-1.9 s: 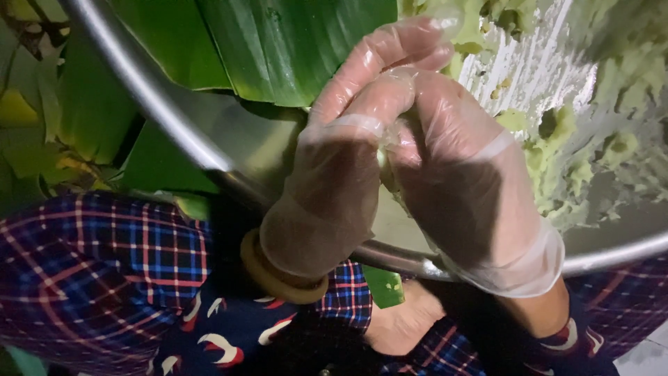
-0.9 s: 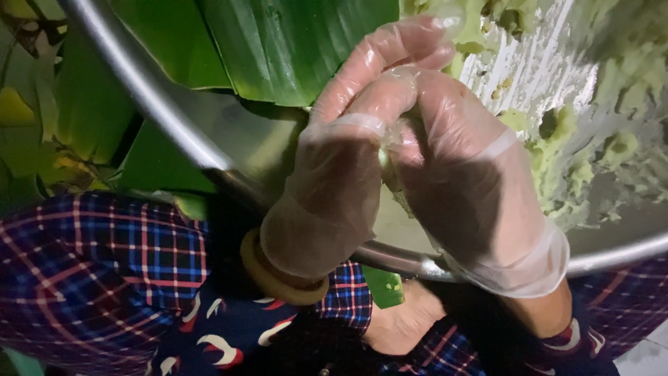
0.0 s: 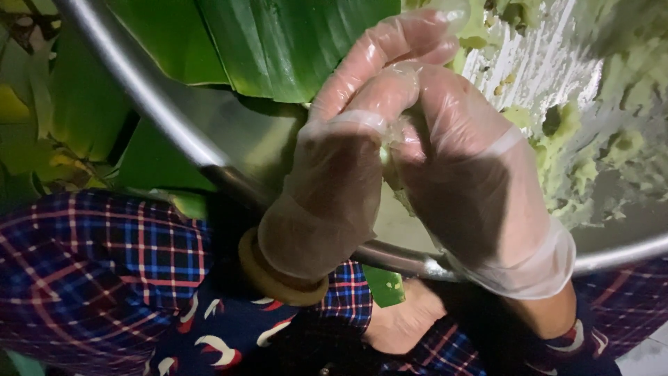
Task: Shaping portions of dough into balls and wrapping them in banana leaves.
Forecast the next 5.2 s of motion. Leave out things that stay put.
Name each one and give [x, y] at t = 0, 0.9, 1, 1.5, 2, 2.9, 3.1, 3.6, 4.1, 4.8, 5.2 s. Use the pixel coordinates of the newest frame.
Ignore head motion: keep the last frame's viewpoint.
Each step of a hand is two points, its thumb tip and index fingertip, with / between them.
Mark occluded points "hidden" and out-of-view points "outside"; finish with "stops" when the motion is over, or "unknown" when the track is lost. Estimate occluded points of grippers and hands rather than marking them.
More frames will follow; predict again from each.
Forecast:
pale green dough portion: [384, 155] [383, 156] [385, 156] [386, 156] [389, 155] [390, 155] [392, 155] [387, 160] [393, 162] [400, 168] [400, 169]
left hand: [370, 121]/[424, 121] [376, 126]/[430, 87] [366, 131]/[417, 129] [375, 117]/[444, 42] [368, 131]/[428, 158] [389, 120]/[444, 30] [375, 123]/[452, 42] [387, 117]/[441, 39] [404, 111]/[455, 47] [392, 146]/[473, 86] [412, 94]/[464, 61]
right hand: [373, 149]/[365, 123] [366, 148]/[363, 128] [364, 146]/[360, 127] [364, 154]/[360, 130] [372, 146]/[369, 124] [384, 141]/[377, 117] [373, 148]/[363, 129] [377, 154]/[372, 131] [401, 140]/[396, 113] [391, 161]/[384, 136] [395, 141]/[390, 137]

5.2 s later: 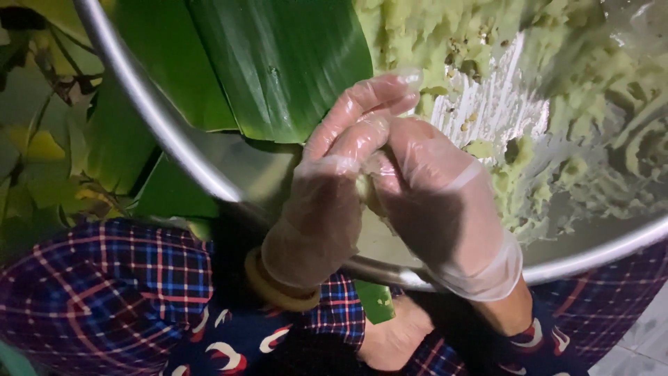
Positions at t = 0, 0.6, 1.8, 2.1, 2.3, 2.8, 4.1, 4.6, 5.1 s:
pale green dough portion: [363, 184] [365, 159] [356, 83] [357, 56] [373, 61] [346, 77] [339, 78] [372, 114] [402, 85]
left hand: [359, 125]/[409, 95] [339, 168]/[385, 86] [354, 72]/[346, 4] [374, 49]/outside [391, 52]/outside [347, 69]/[360, 13] [337, 76]/[358, 18] [288, 107]/outside [308, 94]/outside
right hand: [361, 161]/[354, 158] [373, 166]/[351, 122] [388, 121]/[385, 70] [391, 112]/[391, 52] [438, 114]/[435, 103] outside [347, 135]/[331, 100] [398, 128]/[400, 43] [430, 121]/[442, 27]

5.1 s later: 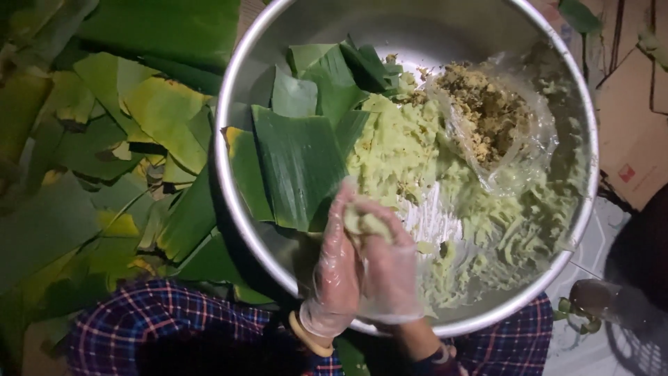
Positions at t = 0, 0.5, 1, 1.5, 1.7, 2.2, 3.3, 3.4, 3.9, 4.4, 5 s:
pale green dough portion: [365, 223] [416, 244] [471, 242] [427, 238] [431, 237] [385, 221] [467, 238] [482, 229] [320, 232] [235, 222] [242, 218]
dark green banana leaf piece: [299, 167] [315, 161] [417, 194] [396, 198] [364, 204] [361, 186] [354, 105] [355, 117] [257, 208] [245, 220] [232, 218]
left hand: [337, 226]/[342, 183] [371, 249]/[359, 182] [390, 250]/[400, 227] [373, 203]/[363, 200] [345, 195]/[331, 194] [350, 216]/[357, 201] [346, 157]/[348, 171] [331, 166]/[331, 148] [232, 221]/[226, 215] [214, 227]/[213, 228] [211, 234]/[207, 235]
right hand: [376, 238]/[378, 202] [411, 242]/[412, 212] [469, 237]/[486, 199] [450, 221]/[447, 206] [444, 222]/[447, 203] [395, 221]/[386, 183] [471, 234]/[468, 197] [489, 226]/[500, 182] [325, 226]/[314, 193] [242, 212]/[238, 176] [243, 192]/[248, 159]

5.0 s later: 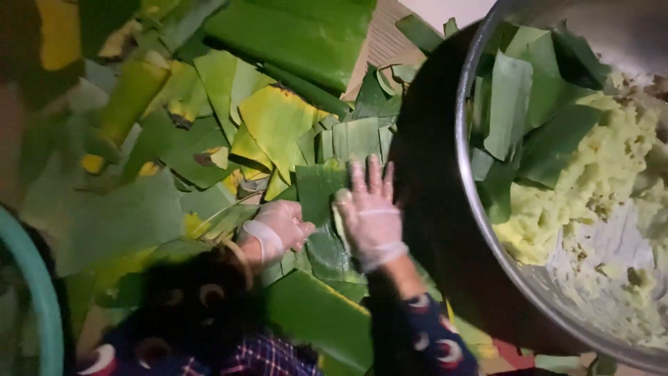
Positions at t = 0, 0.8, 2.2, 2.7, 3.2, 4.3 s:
pale green dough portion: [341, 221] [354, 209] [339, 225] [350, 214] [350, 223] hidden
dark green banana leaf piece: [334, 219] [366, 222] stops
left hand: [306, 229]/[300, 229] [352, 234]/[350, 209] [306, 227]/[310, 208] [322, 200]/[320, 197] [330, 218]/[333, 205] [302, 205]/[293, 220]
right hand: [348, 195]/[360, 163] [354, 243]/[354, 234] unknown

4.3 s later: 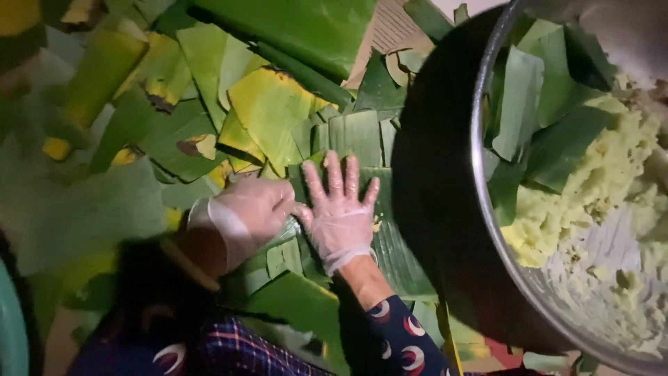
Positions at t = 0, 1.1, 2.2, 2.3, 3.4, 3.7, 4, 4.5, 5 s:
dark green banana leaf piece: [365, 230] [360, 226] [351, 214] [356, 214] [342, 206] [345, 217] [343, 228] [338, 236] [339, 229]
left hand: [295, 200]/[284, 215] [311, 269]/[313, 258] [320, 248]/[315, 255] [322, 246]/[315, 252] [318, 198]/[325, 189] [320, 230]/[339, 208] [312, 252]/[322, 242] [311, 263]/[318, 255] [314, 249]/[317, 236]
right hand: [296, 206]/[307, 164] [329, 203]/[343, 167] [387, 256]/[389, 219] [366, 293]/[367, 247] [373, 190]/[365, 157] [387, 210]/[379, 198] [386, 236]/[377, 218] [385, 246]/[373, 221] [381, 243]/[374, 224]

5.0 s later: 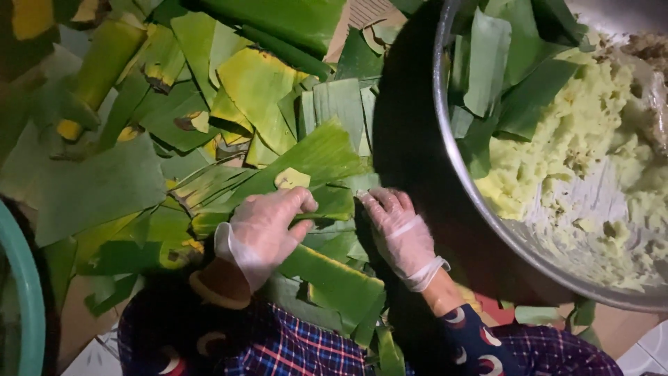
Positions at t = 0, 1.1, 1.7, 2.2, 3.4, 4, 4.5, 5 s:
dark green banana leaf piece: [329, 204] [329, 206] [330, 207] [331, 209] [330, 213] [330, 215] stops
left hand: [306, 225]/[308, 213] [313, 228]/[313, 215] [313, 229]/[313, 215] [316, 233]/[313, 217] [315, 234]/[313, 217] [316, 230]/[314, 215] [315, 236]/[313, 218] [314, 240]/[313, 222]

